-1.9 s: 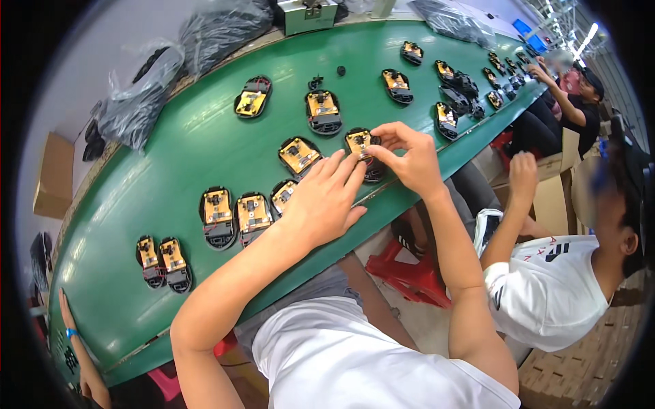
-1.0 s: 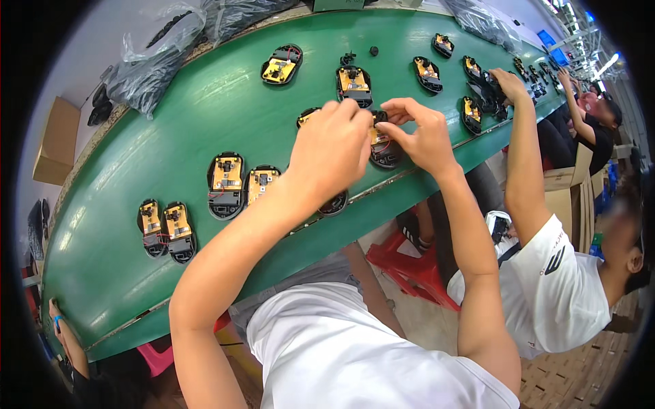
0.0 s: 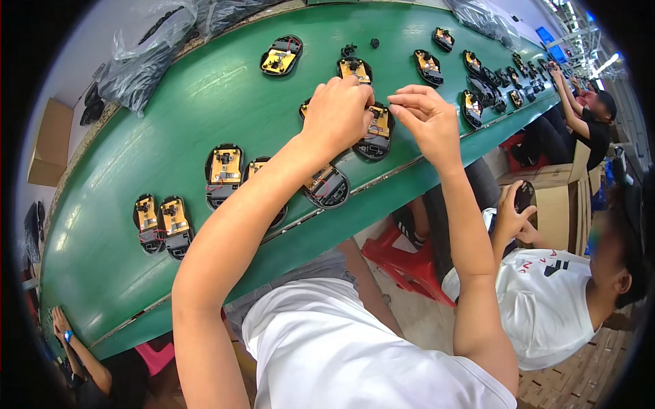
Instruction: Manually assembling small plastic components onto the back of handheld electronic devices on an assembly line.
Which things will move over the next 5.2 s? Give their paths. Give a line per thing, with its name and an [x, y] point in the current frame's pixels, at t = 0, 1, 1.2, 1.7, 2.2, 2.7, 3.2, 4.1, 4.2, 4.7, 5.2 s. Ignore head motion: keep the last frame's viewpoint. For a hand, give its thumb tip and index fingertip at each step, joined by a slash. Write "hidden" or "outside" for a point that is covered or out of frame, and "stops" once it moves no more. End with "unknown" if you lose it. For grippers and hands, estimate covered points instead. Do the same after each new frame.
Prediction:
open mouse base with orange circuit board: [148, 224] [148, 224] [148, 224] [148, 224] [148, 224] [148, 224] [148, 224] [148, 224] [148, 224] [128, 226] [124, 213]
open mouse base with orange circuit board: [176, 227] [176, 227] [176, 227] [176, 227] [176, 227] [176, 227] [176, 227] [183, 225] [184, 225] [187, 224] [161, 216]
open mouse base with orange circuit board: [224, 176] [224, 176] [224, 176] [224, 176] [224, 176] [224, 176] [224, 176] [241, 161] [246, 163] [221, 162] [224, 188]
open mouse base with orange circuit board: [260, 176] [260, 176] [260, 176] [260, 176] [260, 176] [260, 176] [260, 176] [260, 176] [260, 176] [301, 160] [291, 166]
open mouse base with orange circuit board: [323, 183] [323, 183] [323, 183] [323, 183] [323, 183] [323, 183] [323, 183] [329, 143] [334, 142] [333, 132] [340, 138]
open mouse base with orange circuit board: [375, 133] [385, 130] [385, 131] [386, 127] [395, 127] [406, 126] [433, 119] [439, 111] stops
small black scroll wheel: [386, 104] [394, 102] [392, 102] [390, 100] [402, 99] hidden hidden hidden hidden hidden hidden
left hand: [367, 114]/[365, 103] [384, 109]/[381, 101] [385, 109]/[381, 101] [386, 107]/[380, 100] [395, 106]/[390, 103] [413, 114]/[396, 103] [414, 124]/[414, 112] [261, 215]/[254, 167] [245, 221]/[233, 167] [213, 226]/[189, 182] [157, 205]/[134, 186]
right hand: [394, 108]/[392, 94] [398, 108]/[400, 94] [397, 111]/[397, 97] [396, 111]/[394, 100] [407, 108]/[409, 100] [412, 103]/[411, 97] [450, 120]/[448, 109] [342, 167]/[340, 148] [343, 163]/[341, 140] [289, 203]/[270, 170] [238, 234]/[209, 212]

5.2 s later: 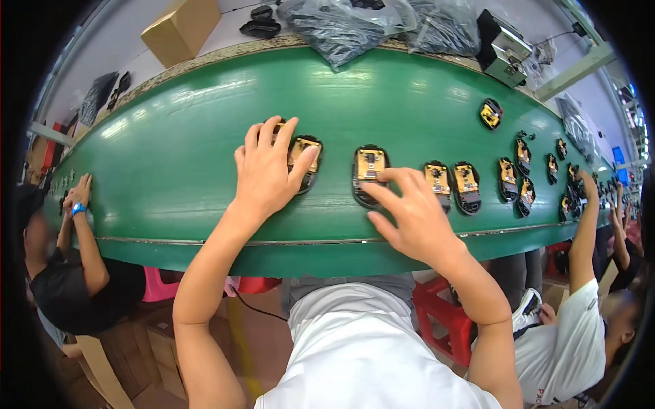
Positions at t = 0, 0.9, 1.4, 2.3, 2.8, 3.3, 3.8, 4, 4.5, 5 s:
open mouse base with orange circuit board: [276, 138] [258, 177] stops
open mouse base with orange circuit board: [370, 175] [330, 168] stops
open mouse base with orange circuit board: [438, 185] [438, 185] [431, 187] [428, 185] [407, 173] [384, 161] stops
open mouse base with orange circuit board: [467, 187] [467, 187] [455, 183] [456, 180] [410, 166] [416, 151] stops
open mouse base with yellow circuit board: [490, 113] [490, 113] [490, 113] [490, 113] [494, 124] [479, 144] [480, 129] [480, 134] [466, 150] [466, 150]
left hand: [307, 152]/[291, 124] [401, 234]/[428, 193] [403, 228]/[429, 190] [438, 223]/[466, 192] [393, 206]/[421, 179] [441, 197]/[453, 174] [492, 189]/[499, 166] [485, 197]/[487, 170] [478, 204]/[472, 189] [425, 171]/[445, 186]
right hand: [378, 216]/[370, 186] [448, 223]/[460, 198] [448, 216]/[464, 191] [473, 197]/[486, 168] [469, 132]/[483, 114] [535, 130]/[542, 133] [526, 123]/[529, 122] [518, 116]/[520, 118] [491, 144]/[481, 147] [434, 191]/[429, 175]

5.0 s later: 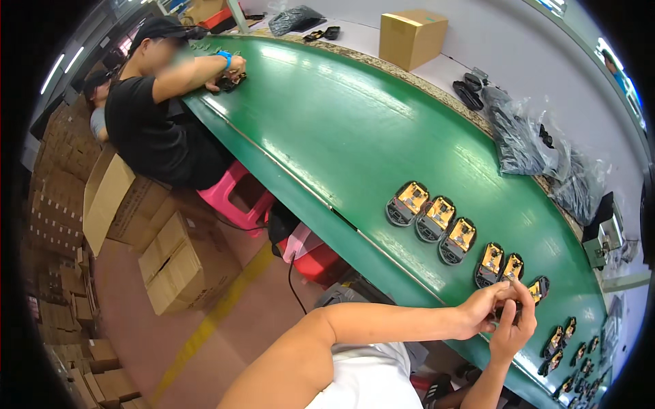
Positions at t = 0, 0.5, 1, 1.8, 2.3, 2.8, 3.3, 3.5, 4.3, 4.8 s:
open mouse base with yellow circuit board: [536, 290] [536, 290] [536, 290] [536, 287] [511, 302] [512, 306] [516, 309] stops
small black scroll wheel: hidden [509, 322] [509, 338] [514, 343] [508, 346] [511, 347] stops
left hand: [510, 282]/[514, 302] [495, 312]/[490, 317] [488, 330]/[479, 317] [523, 293]/[543, 263] [498, 311]/[517, 276] [502, 314]/[524, 279] [516, 316]/[525, 295] outside/[519, 404] outside [487, 346]/[480, 332]
right hand: [511, 298]/[514, 286] [487, 324]/[502, 309] [476, 333]/[493, 325] [490, 330]/[501, 328] [483, 329]/[495, 325] [483, 331]/[496, 326] [482, 332]/[494, 326] [485, 334]/[494, 329] [475, 336]/[488, 326] [479, 332]/[494, 327]

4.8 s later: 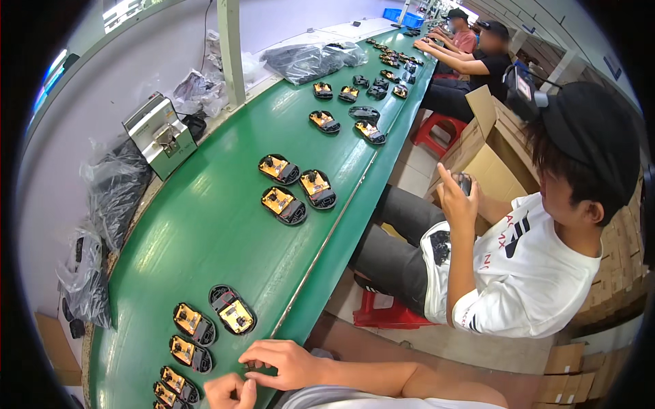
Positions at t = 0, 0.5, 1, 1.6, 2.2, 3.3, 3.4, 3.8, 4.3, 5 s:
open mouse base with orange circuit board: [190, 354] [190, 354] [190, 354] [190, 354] [190, 354] [190, 354] [190, 354] [215, 328] hidden hidden
open mouse base with orange circuit board: [194, 324] [194, 324] [194, 324] [194, 324] [194, 324] [194, 324] [194, 324] [217, 287] [221, 271] [198, 323]
open mouse base with yellow circuit board: [232, 310] [232, 310] [232, 310] [232, 310] [244, 289] [291, 225] [271, 249] [274, 264] [265, 223] [216, 276]
small black scroll wheel: [250, 367] [248, 367] [248, 366] [245, 368] [239, 269] hidden hidden [255, 264] hidden hidden
left hand: [260, 384]/[246, 390] [250, 380]/[254, 392] [251, 380]/[252, 395] [251, 382]/[251, 393] [224, 288]/[215, 273] [297, 255]/[297, 253] [295, 279]/[291, 286] [227, 295]/[192, 277] [257, 290]/[212, 270] [220, 352]/[176, 327]
right hand: [253, 376]/[244, 360] [248, 375]/[242, 360] [249, 376]/[243, 360] [248, 378]/[240, 364] [245, 277]/[237, 261] [280, 211]/[276, 200] [255, 235]/[250, 224] [259, 268]/[250, 254] [245, 234]/[239, 225] [197, 295]/[189, 285]

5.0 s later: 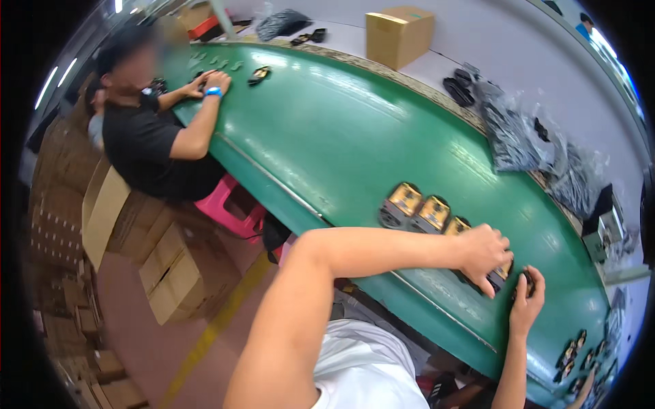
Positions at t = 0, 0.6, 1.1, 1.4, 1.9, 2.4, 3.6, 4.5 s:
open mouse base with orange circuit board: [498, 272] [486, 258] [473, 245] stops
open mouse base with yellow circuit board: [523, 287] [500, 282] [499, 285] [500, 287] [503, 285] [514, 293] stops
small black scroll wheel: hidden [516, 277] [509, 268] [511, 268] [515, 264] hidden hidden hidden
left hand: [484, 297]/[504, 254] [495, 268]/[503, 255] [501, 269]/[504, 262] [503, 269]/[503, 263] [504, 271]/[511, 259] [490, 192]/[493, 211] [462, 217]/[451, 220] [462, 213]/[449, 220]
right hand: [524, 279]/[529, 270] [514, 283]/[521, 272] [508, 276]/[516, 265] [510, 276]/[516, 268] [522, 262]/[520, 255] [472, 246]/[483, 238] [465, 248]/[476, 238] [459, 246]/[476, 236]

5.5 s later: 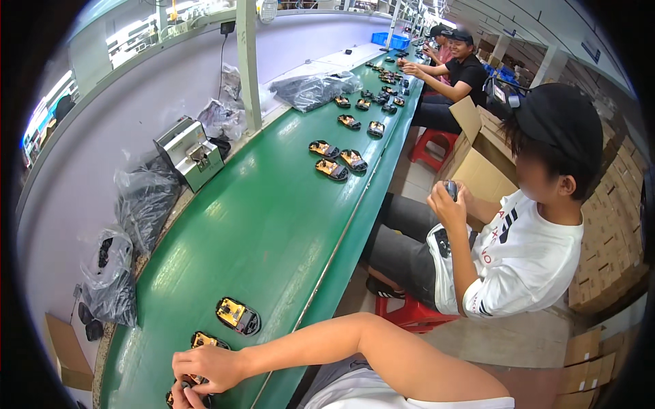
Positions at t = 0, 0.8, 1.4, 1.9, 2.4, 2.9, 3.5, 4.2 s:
open mouse base with yellow circuit board: [238, 316] [238, 316] [238, 316] [238, 316] [238, 316] [238, 316] [238, 316] [256, 275]
open mouse base with orange circuit board: [331, 170] [331, 170] [331, 170] [331, 170] [331, 170] [331, 170] [271, 223] [286, 218]
left hand: [184, 387]/[183, 379] [197, 396]/[194, 383] [197, 399]/[195, 385] [196, 398]/[194, 384] [194, 397]/[192, 385] [197, 395]/[199, 387] [237, 354]/[226, 338] [276, 286]/[263, 280]
right hand: [196, 392]/[189, 380] [205, 400]/[196, 386] [197, 400]/[188, 390] [198, 399]/[190, 390] [202, 400]/[194, 386] [206, 395]/[193, 384] [257, 259]/[244, 249] [283, 256]/[280, 250]

